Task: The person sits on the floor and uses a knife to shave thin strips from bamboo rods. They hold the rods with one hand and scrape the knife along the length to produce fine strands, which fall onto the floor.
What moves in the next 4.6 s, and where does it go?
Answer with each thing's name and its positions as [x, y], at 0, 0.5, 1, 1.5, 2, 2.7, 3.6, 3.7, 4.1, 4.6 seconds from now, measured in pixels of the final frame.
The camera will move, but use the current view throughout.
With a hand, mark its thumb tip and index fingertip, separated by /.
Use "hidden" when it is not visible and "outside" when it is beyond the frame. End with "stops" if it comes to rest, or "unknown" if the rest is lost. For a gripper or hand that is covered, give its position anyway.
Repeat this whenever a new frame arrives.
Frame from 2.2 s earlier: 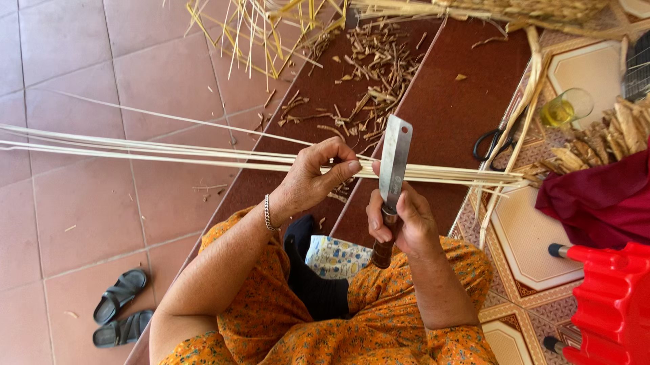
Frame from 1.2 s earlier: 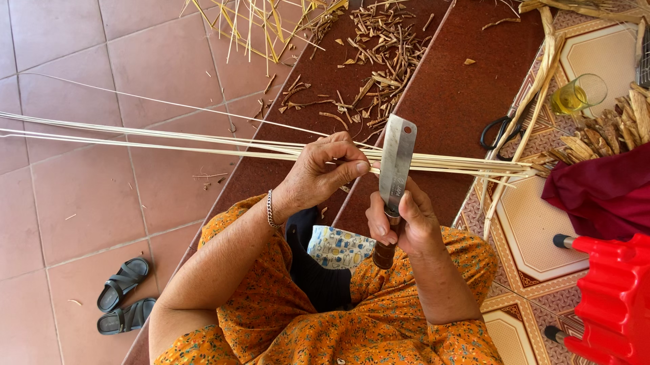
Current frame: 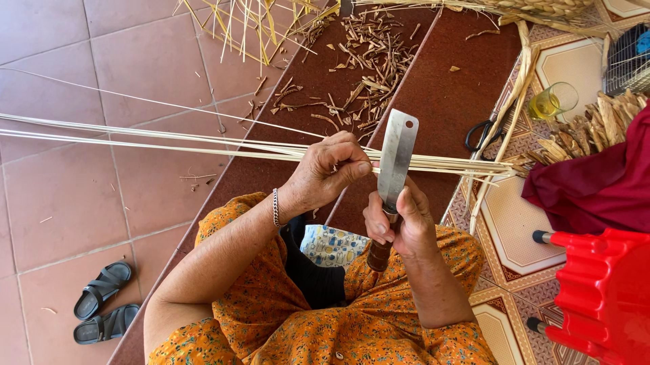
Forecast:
cleaver knife with wooden handle: [391, 189] [420, 190] [426, 192] [396, 197] [392, 202] [439, 159] [523, 157] [470, 151] [419, 162] [430, 173]
long thin bamboo strip: [244, 153] [249, 163] [259, 167] [267, 172] [271, 171] [322, 154] [337, 147] [343, 145] [387, 138] [387, 150]
left hand: [369, 170]/[360, 169] [359, 167]/[352, 167] [369, 173]/[360, 172] [383, 179]/[375, 178] [408, 193]/[418, 177] [325, 108]/[329, 117] [197, 3]/[244, 26] [305, 12]/[345, 28] [457, 120]/[471, 91] [378, 154]/[375, 153]
right hand: [408, 191]/[373, 168] [442, 191]/[394, 158] [444, 193]/[389, 176] [416, 195]/[380, 180] [406, 184]/[381, 185] [460, 142]/[424, 136] [556, 147]/[515, 128] [499, 143]/[457, 124] [445, 146]/[405, 133] [455, 159]/[404, 149]

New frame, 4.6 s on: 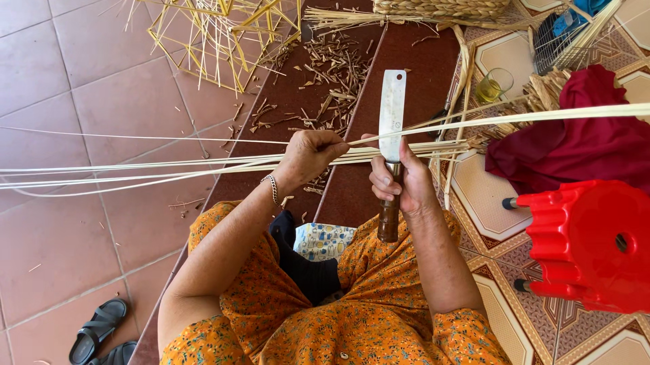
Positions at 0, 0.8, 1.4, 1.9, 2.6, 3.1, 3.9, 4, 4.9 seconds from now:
cleaver knife with wooden handle: [390, 154] [379, 160] [399, 154] [367, 168] [362, 165] [389, 155] [397, 142] [371, 152] [350, 165]
long thin bamboo strip: [350, 143] [352, 151] [340, 150] [357, 154] [353, 151] [333, 149] [326, 144] [334, 149] [350, 150]
left hand: [344, 149]/[342, 149] [348, 159]/[346, 158] [333, 152]/[330, 156] [352, 156]/[344, 164] [347, 149]/[336, 159] [326, 157]/[322, 160] [315, 151]/[313, 155] [326, 154]/[325, 157] [335, 156]/[333, 161]
right hand: [407, 137]/[364, 138] [394, 146]/[367, 165] [413, 141]/[379, 140] [381, 150]/[352, 160] [377, 150]/[350, 159] [402, 146]/[361, 144] [413, 133]/[368, 129] [387, 146]/[346, 144] [364, 155]/[334, 154]

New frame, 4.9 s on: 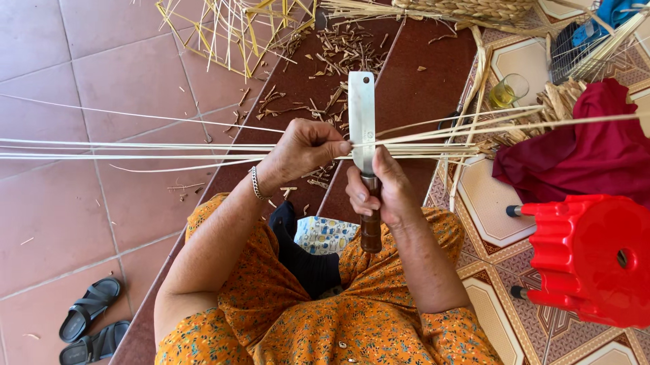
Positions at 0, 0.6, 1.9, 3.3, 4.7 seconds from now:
cleaver knife with wooden handle: [365, 159] [362, 158] [380, 136] [339, 150] [307, 143]
long thin bamboo strip: [366, 143] [362, 143] [343, 128] [321, 136] [284, 134]
left hand: [349, 148]/[345, 152] [336, 148]/[333, 151] [298, 148]/[298, 150] [272, 158]/[273, 156] [247, 160]/[248, 159]
right hand: [381, 151]/[348, 146] [378, 146]/[342, 151] [402, 130]/[359, 125] [356, 137]/[325, 135] [321, 125]/[290, 135]

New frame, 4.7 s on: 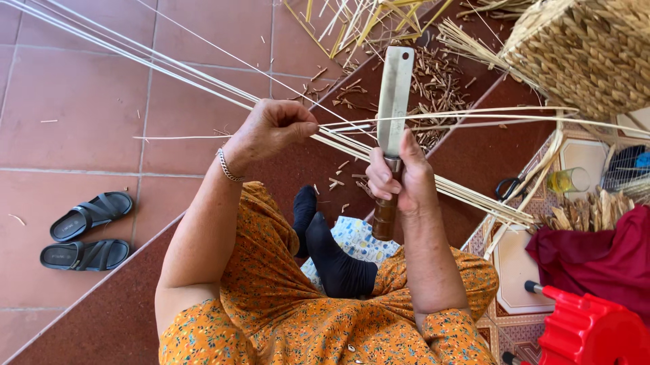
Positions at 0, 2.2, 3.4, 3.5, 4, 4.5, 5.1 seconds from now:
cleaver knife with wooden handle: [390, 142] [372, 187] [439, 184] [456, 181] stops
long thin bamboo strip: [366, 122] [459, 66] [324, 157] [299, 174] [339, 133] [316, 158] [345, 143]
thin split bamboo strand: hidden hidden [228, 99] [255, 118] [271, 133] [284, 145] hidden
left hand: [317, 129]/[316, 128] [306, 22]/[301, 17] [43, 182]/[46, 182] [38, 205]/[42, 205] [25, 244]/[23, 246] [19, 250]/[18, 248] [73, 205]/[69, 199]
right hand: [411, 131]/[373, 126] [364, 175]/[346, 173] [416, 184]/[451, 179] [415, 179]/[417, 168] [422, 111]/[408, 109] [380, 130]/[351, 136] [455, 117]/[448, 113]

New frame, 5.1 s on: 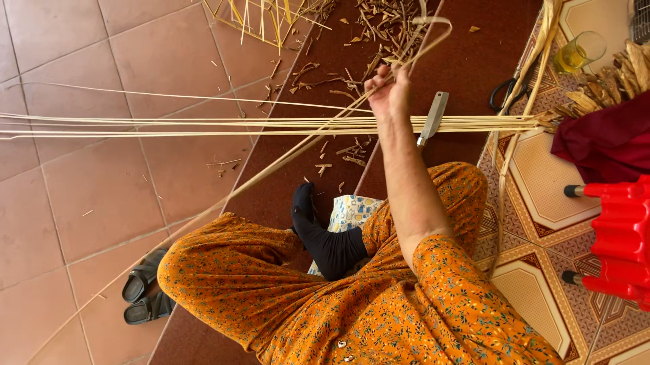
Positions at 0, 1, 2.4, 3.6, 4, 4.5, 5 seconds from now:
long thin bamboo strip: [300, 147] [273, 186] [184, 179] [283, 153] [297, 172] [260, 170] [255, 174]
thin split bamboo strand: hidden hidden [200, 135] [250, 174] [232, 180] stops
left hand: [106, 307]/[102, 303] [318, 120]/[317, 107] [198, 143]/[197, 141] [292, 150]/[292, 150] [311, 165]/[312, 162] [370, 147]/[368, 137] [334, 145]/[335, 146]
right hand: [402, 60]/[392, 60] [283, 191]/[292, 193] [455, 64]/[442, 66] [381, 132]/[376, 128] [391, 127]/[392, 123] [359, 149]/[364, 144] [402, 150]/[427, 133]

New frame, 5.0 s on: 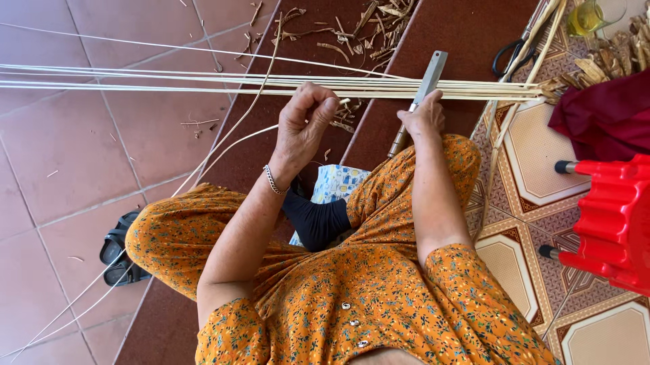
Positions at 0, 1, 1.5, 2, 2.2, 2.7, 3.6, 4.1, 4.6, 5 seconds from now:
cleaver knife with wooden handle: [417, 102] [343, 154] [352, 157] [349, 157] [349, 157] [345, 160] [357, 155] [355, 156] stops
long thin bamboo strip: [244, 138] [191, 157] [194, 157] [195, 159] [195, 161] [193, 165] [200, 159] [207, 162] [210, 174] [212, 167]
left hand: [334, 107]/[334, 109] [324, 139]/[318, 136] [328, 143]/[321, 140] [328, 144]/[322, 141] [329, 145]/[323, 143] [330, 149]/[323, 146] [329, 151]/[321, 146] [332, 151]/[326, 150] [332, 152]/[334, 145] [329, 150]/[326, 147]
right hand: [402, 116]/[430, 98] [371, 151]/[331, 130] [381, 159]/[338, 138] [379, 160]/[338, 139] [379, 163]/[339, 141] [375, 167]/[337, 146] [384, 158]/[346, 141] [384, 148]/[339, 144] [377, 151]/[344, 140] [379, 153]/[336, 146]

